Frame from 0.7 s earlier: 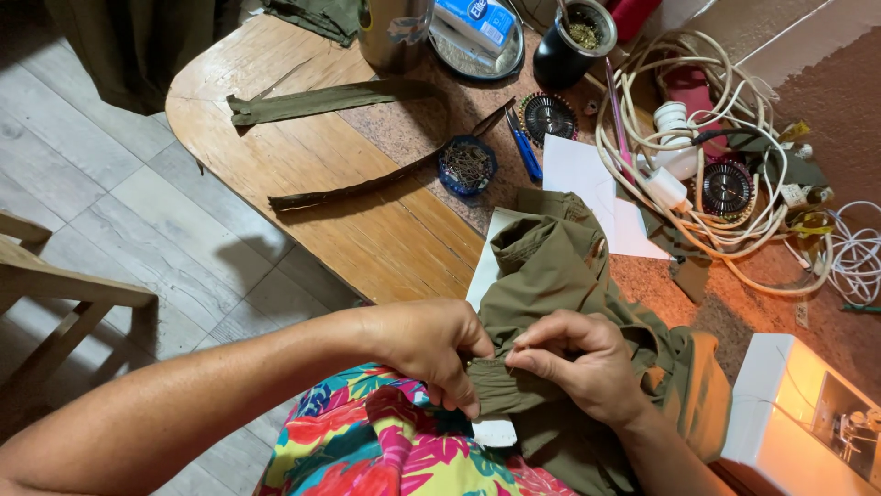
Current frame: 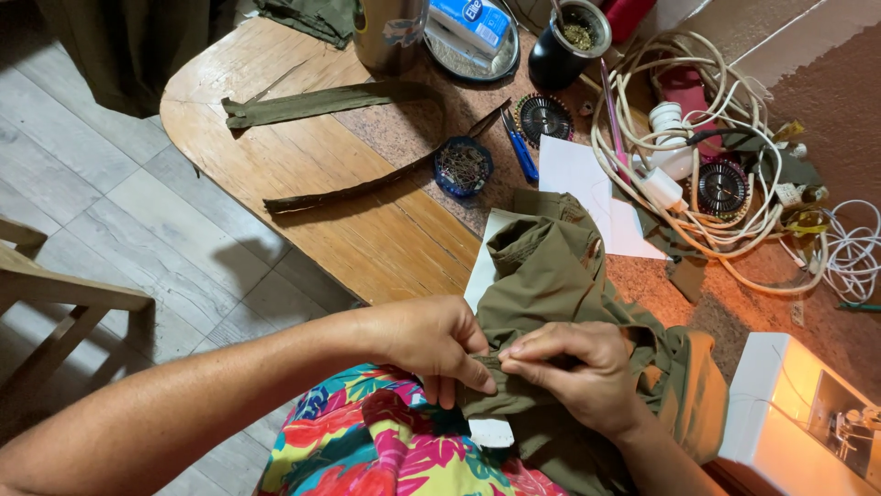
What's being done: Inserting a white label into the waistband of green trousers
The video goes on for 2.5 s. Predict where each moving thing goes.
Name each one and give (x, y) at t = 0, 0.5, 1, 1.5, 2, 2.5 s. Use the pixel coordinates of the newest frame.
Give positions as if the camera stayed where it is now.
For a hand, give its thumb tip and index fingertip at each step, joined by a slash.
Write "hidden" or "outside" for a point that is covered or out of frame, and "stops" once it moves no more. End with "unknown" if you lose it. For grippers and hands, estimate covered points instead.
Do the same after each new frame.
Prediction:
right hand: (505, 371)/(512, 359) (499, 346)/(498, 342) (496, 329)/(496, 329) (502, 347)/(505, 348) (494, 372)/(504, 367) (495, 349)/(505, 358)

